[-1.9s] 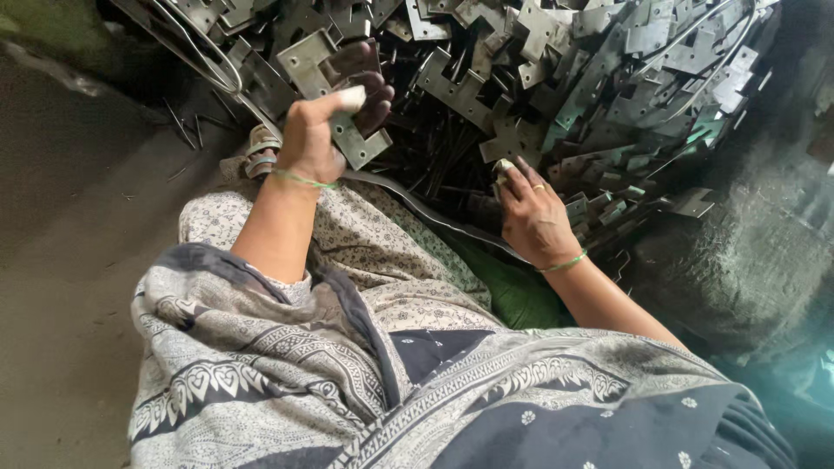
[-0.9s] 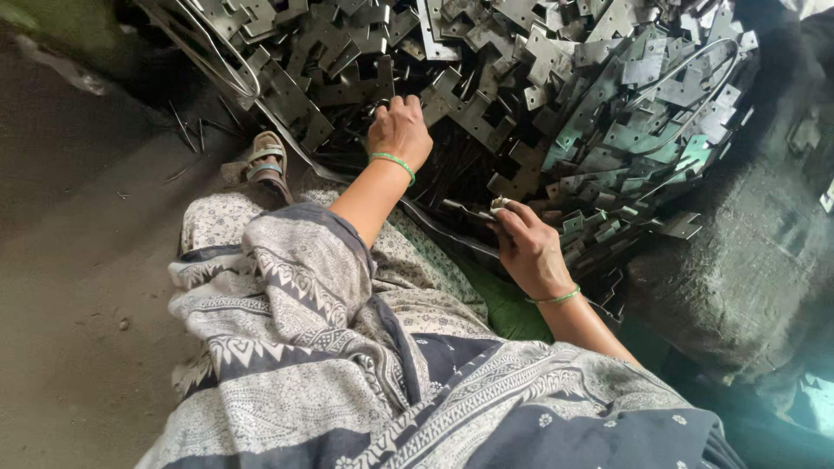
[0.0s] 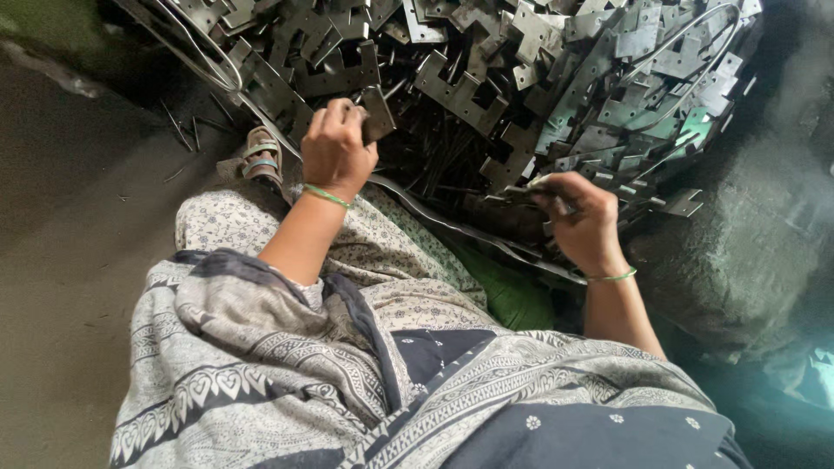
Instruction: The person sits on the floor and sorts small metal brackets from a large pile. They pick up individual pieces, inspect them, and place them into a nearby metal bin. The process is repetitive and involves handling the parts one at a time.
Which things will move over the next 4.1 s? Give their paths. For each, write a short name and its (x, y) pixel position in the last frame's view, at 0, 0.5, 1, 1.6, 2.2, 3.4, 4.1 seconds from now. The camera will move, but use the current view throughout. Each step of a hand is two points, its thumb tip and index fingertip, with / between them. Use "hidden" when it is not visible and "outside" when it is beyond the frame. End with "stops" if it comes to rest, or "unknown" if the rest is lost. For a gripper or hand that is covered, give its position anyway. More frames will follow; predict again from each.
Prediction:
notched metal hinge bracket: (369, 115) (319, 148) (444, 160) (749, 170) (736, 235) hidden hidden
notched metal hinge bracket: (534, 195) (494, 181) (457, 161) (752, 171) (741, 232) hidden hidden
notched metal hinge bracket: hidden hidden hidden (257, 82) (345, 67) (431, 167) (821, 165)
notched metal hinge bracket: (511, 156) (511, 156) (511, 156) (511, 156) (499, 160) (534, 160) (830, 164)
thin metal hinge pin: (388, 94) (361, 148) hidden hidden hidden hidden hidden
left hand: (370, 127)/(361, 110) (327, 115)/(338, 107) (466, 171)/(458, 147) (310, 138)/(312, 113) (341, 89)/(333, 54) (441, 152)/(449, 131) (465, 139)/(478, 104)
right hand: (552, 197)/(548, 181) (506, 180)/(517, 123) (487, 192)/(484, 145) (728, 203)/(748, 169) (522, 184)/(497, 165) (533, 175)/(551, 126) (779, 211)/(821, 177)

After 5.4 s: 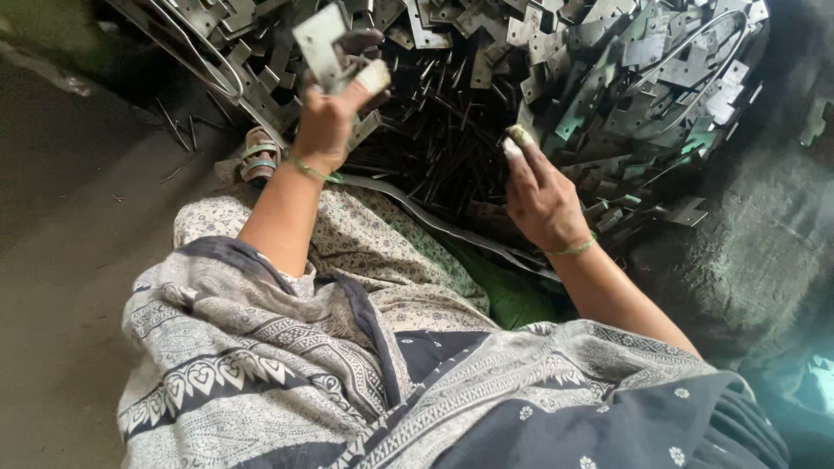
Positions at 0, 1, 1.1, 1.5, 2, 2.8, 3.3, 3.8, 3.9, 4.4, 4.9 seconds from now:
notched metal hinge bracket: (332, 63) (384, 134) (394, 148) (446, 178) (787, 167) hidden hidden hidden hidden hidden hidden
notched metal hinge bracket: (519, 141) (548, 152) (514, 158) (451, 181) (792, 166) hidden hidden hidden hidden hidden hidden
notched metal hinge bracket: (341, 85) (341, 85) (341, 85) (341, 85) (340, 81) (398, 81) (360, 145) (382, 104) (394, 97) (424, 120) (341, 133)
notched metal hinge bracket: hidden hidden hidden hidden hidden (555, 62) (525, 113) (555, 200) (552, 203) (563, 197) (574, 173)
left hand: (380, 84)/(385, 56) (420, 141)/(421, 121) (429, 161)/(426, 117) (487, 200)/(485, 185) (337, 71)/(325, 27) (348, 91)/(365, 40) (348, 134)/(336, 123) (388, 139)/(394, 73) (413, 117)/(421, 74) (419, 114)/(420, 112) (332, 98)/(346, 99)
right hand: (518, 169)/(513, 141) (568, 189)/(571, 155) (535, 191)/(541, 158) (470, 232)/(464, 198) (769, 196)/(807, 169) (501, 117)/(546, 55) (524, 158)/(519, 132) (573, 195)/(570, 161) (564, 199)/(560, 161) (565, 194)/(570, 162) (572, 173)/(574, 164)

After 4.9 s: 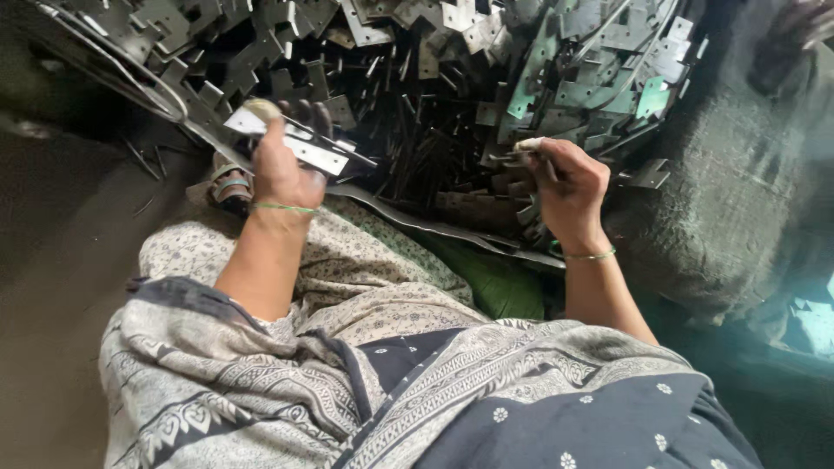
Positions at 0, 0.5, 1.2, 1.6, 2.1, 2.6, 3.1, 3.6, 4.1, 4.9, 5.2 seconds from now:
notched metal hinge bracket: (287, 141) (373, 177) (501, 142) (787, 134) (709, 180) (709, 180) hidden hidden hidden hidden hidden
notched metal hinge bracket: (515, 159) (396, 168) (505, 145) (792, 135) (714, 180) (714, 180) hidden hidden hidden hidden hidden
notched metal hinge bracket: (295, 118) (295, 118) (295, 118) (315, 122) (332, 136) (300, 130) (255, 98) (387, 89) (276, 44) (395, 152) (463, 155)
notched metal hinge bracket: hidden hidden hidden hidden (472, 201) (472, 201) (433, 184) (476, 176) (530, 156) (419, 144) (481, 148)
thin metal hinge pin: (332, 145) (400, 167) hidden hidden hidden hidden hidden hidden hidden hidden hidden
left hand: (283, 105)/(298, 105) (375, 145)/(396, 129) (399, 161)/(374, 99) (286, 145)/(285, 121) (311, 150)/(322, 129) (325, 135)/(319, 121) (245, 64)/(260, 51) (389, 93)/(398, 86) (278, 16)/(299, 28) (423, 166)/(414, 146) (269, 119)/(246, 97)
right hand: (533, 157)/(533, 147) (450, 190)/(453, 172) (534, 167)/(525, 131) (745, 176)/(786, 143) (578, 128)/(597, 89) (487, 121)/(491, 87) (448, 205)/(422, 194) (489, 170)/(483, 152) (548, 110)/(538, 108) (436, 187)/(426, 143) (493, 173)/(487, 132)

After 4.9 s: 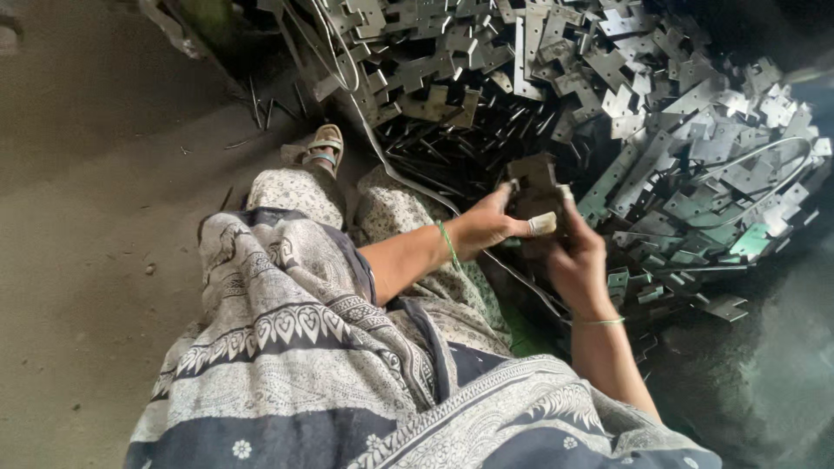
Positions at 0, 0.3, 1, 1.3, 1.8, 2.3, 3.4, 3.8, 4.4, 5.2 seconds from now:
bent wire rake: (749, 176) (749, 176) (749, 176) (749, 176) (749, 176) (748, 175) (541, 212) (502, 162) (411, 89) outside
notched metal hinge bracket: (532, 193) (588, 220) outside (819, 337) (832, 342) (832, 342) hidden hidden hidden hidden
notched metal hinge bracket: (540, 195) (594, 221) outside (819, 339) outside outside hidden hidden hidden hidden
notched metal hinge bracket: hidden hidden hidden hidden (502, 116) (507, 218) stops
left hand: (538, 215)/(528, 195) (414, 124)/(405, 100) (379, 134)/(367, 126) (401, 124)/(390, 111) (517, 127)/(511, 116) (477, 198)/(484, 181) (487, 242)/(501, 152) (462, 173)/(478, 167) (454, 137)/(461, 95) (287, 121)/(285, 118)
right hand: (543, 237)/(551, 197) (599, 246)/(605, 210) (791, 324)/outside (794, 345)/(825, 334) (726, 243)/(757, 219) (736, 206)/(748, 199) (603, 213)/(579, 186) (548, 163)/(579, 133) (434, 210)/(432, 205) (408, 23)/outside

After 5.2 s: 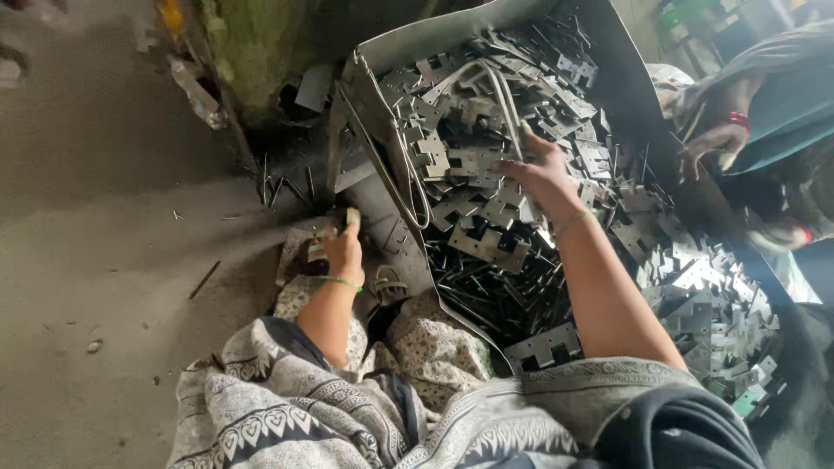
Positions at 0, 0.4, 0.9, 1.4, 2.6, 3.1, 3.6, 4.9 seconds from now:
bent wire rake: (495, 111) (428, 88) (435, 96) (511, 150) (575, 188) (530, 196) (614, 306) (600, 262)
left hand: (354, 218)/(350, 213) (365, 221)/(366, 217) (362, 224)/(356, 213) (362, 224)/(352, 213) (377, 228)/(348, 215) (418, 265)/(385, 217) (515, 305)/(544, 257) (519, 315)/(544, 253)
right hand: (496, 170)/(521, 125) (439, 132)/(453, 93) (438, 155)/(456, 107) (553, 223)/(554, 161) (586, 255)/(610, 211) (552, 261)/(557, 205) (634, 374)/(655, 316) (596, 319)/(627, 275)

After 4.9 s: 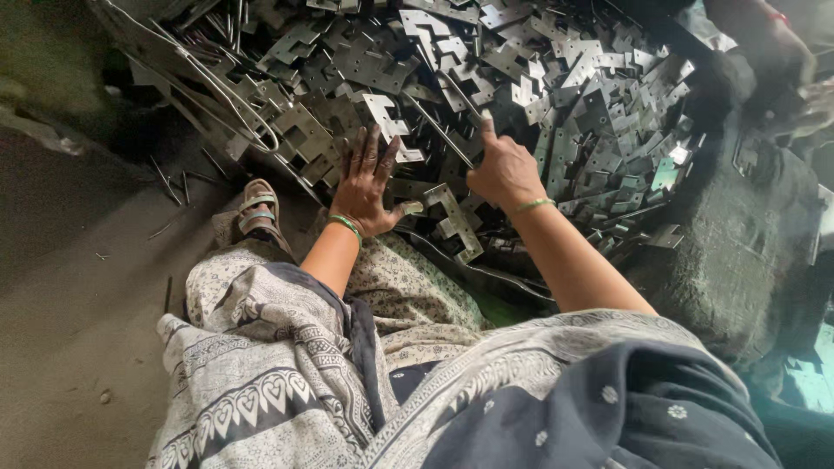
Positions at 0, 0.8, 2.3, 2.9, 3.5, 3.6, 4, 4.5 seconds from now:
bent wire rake: (450, 115) (507, 218) (688, 141) stops
notched metal hinge bracket: hidden hidden hidden (375, 115) (412, 181) (412, 165) (354, 137) (463, 169)
notched metal hinge bracket: hidden hidden hidden hidden (542, 149) (531, 158) (567, 200) (595, 208)
left hand: (412, 207)/(395, 135) (404, 204)/(393, 133) (378, 186)/(383, 135) (377, 134)/(380, 138) (392, 161)/(404, 163) (390, 175)/(386, 149) (382, 168)/(376, 121) (451, 164)/(458, 164)
right hand: (480, 173)/(490, 114) (537, 266)/(540, 209) (590, 207)/(612, 179) (530, 220)/(549, 201) (531, 186)/(542, 172) (536, 186)/(543, 169) (572, 214)/(577, 190) (602, 224)/(601, 190)

